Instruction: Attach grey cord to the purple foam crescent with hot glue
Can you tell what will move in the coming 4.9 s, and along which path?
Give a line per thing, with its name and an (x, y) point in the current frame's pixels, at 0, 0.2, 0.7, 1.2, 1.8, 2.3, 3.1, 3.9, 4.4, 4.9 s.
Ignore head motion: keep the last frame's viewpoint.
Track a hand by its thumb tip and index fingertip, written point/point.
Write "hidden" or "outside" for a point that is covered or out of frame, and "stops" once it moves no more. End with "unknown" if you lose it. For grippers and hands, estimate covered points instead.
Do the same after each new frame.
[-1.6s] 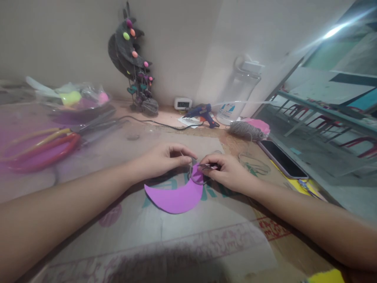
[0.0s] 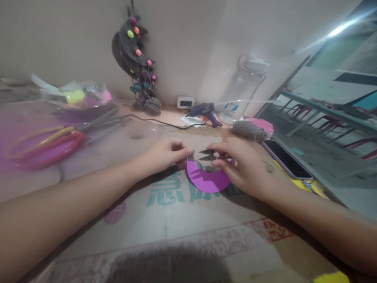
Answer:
left hand: (196, 151)/(188, 161) (196, 153)/(190, 163) (195, 154)/(191, 165) (196, 161)/(199, 156) (196, 163)/(198, 156) stops
right hand: (214, 158)/(208, 150) (208, 163)/(204, 156) (208, 162)/(205, 156) (210, 160)/(206, 152) (209, 159)/(205, 154) stops

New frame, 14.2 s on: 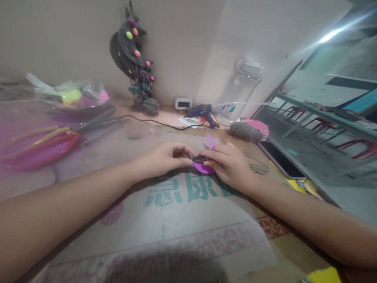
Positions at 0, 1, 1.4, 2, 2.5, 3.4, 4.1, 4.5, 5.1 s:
purple foam crescent: (209, 169) (209, 169) (209, 169) (223, 154) (202, 186) (195, 184) (194, 182) (191, 181) (189, 182)
short grey cord: (194, 160) (194, 159) (193, 160) (198, 154) (198, 149) (197, 162) (196, 160) (193, 161) (192, 161)
small thread snips: (203, 159) (203, 159) (203, 160) (238, 164) (220, 206) (217, 143) stops
blue hot glue gun: (201, 112) (201, 112) (201, 112) (201, 112) (201, 112) (201, 112) (217, 108) (229, 134) (224, 148)
left hand: (195, 163)/(194, 161) (195, 163)/(194, 162) (195, 163)/(195, 162) (191, 151)/(189, 148) (191, 138)/(187, 154) (189, 144)/(182, 155) (188, 144)/(182, 154) (186, 143)/(179, 154) (187, 143)/(177, 154)
right hand: (206, 161)/(200, 156) (206, 162)/(200, 155) (206, 161)/(200, 157) (216, 159)/(216, 156) (216, 180)/(209, 181) (216, 133)/(216, 122) (212, 119)/(212, 124) (218, 141)/(217, 147) (217, 156)/(221, 164)

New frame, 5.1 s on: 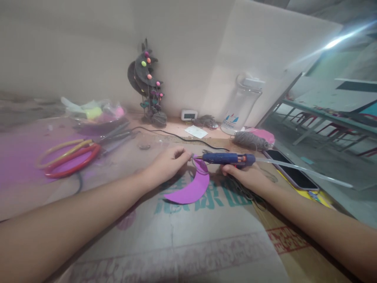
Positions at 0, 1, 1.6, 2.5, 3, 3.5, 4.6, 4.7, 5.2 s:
purple foam crescent: (196, 191) (196, 191) (195, 192) (198, 192) (198, 193) (199, 192) (197, 195) (197, 197) (198, 199)
short grey cord: (199, 171) (198, 171) (198, 172) (199, 172) (200, 172) (201, 171) (196, 171) (194, 168) (200, 158)
blue hot glue gun: (229, 159) (228, 160) (228, 159) (227, 157) (230, 129) (207, 123) stops
right hand: (222, 166)/(227, 174) (218, 168)/(217, 165) (219, 165)/(218, 163) (219, 162)/(219, 163) (221, 136)/(221, 140) (204, 130)/(207, 131) (205, 173)/(203, 177) (199, 174)/(196, 177) (210, 151)/(208, 152)

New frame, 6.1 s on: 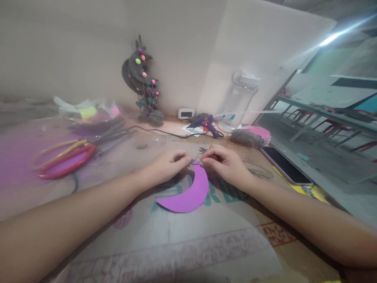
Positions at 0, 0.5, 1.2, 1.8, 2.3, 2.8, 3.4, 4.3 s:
purple foam crescent: (196, 198) (198, 201) (198, 204) (201, 210) (202, 208) (203, 209) (205, 192) (203, 191)
left hand: (191, 159)/(185, 169) (192, 161)/(185, 172) (193, 162)/(186, 173) (196, 166)/(188, 176) (197, 164)/(189, 174) (198, 165)/(189, 175) (190, 151)/(190, 163) (192, 156)/(194, 155)
right hand: (203, 159)/(203, 162) (201, 158)/(203, 163) (200, 159)/(201, 163) (200, 160)/(200, 165) (200, 160)/(200, 164) (200, 160)/(199, 164) (201, 160)/(208, 171) (202, 160)/(207, 172)

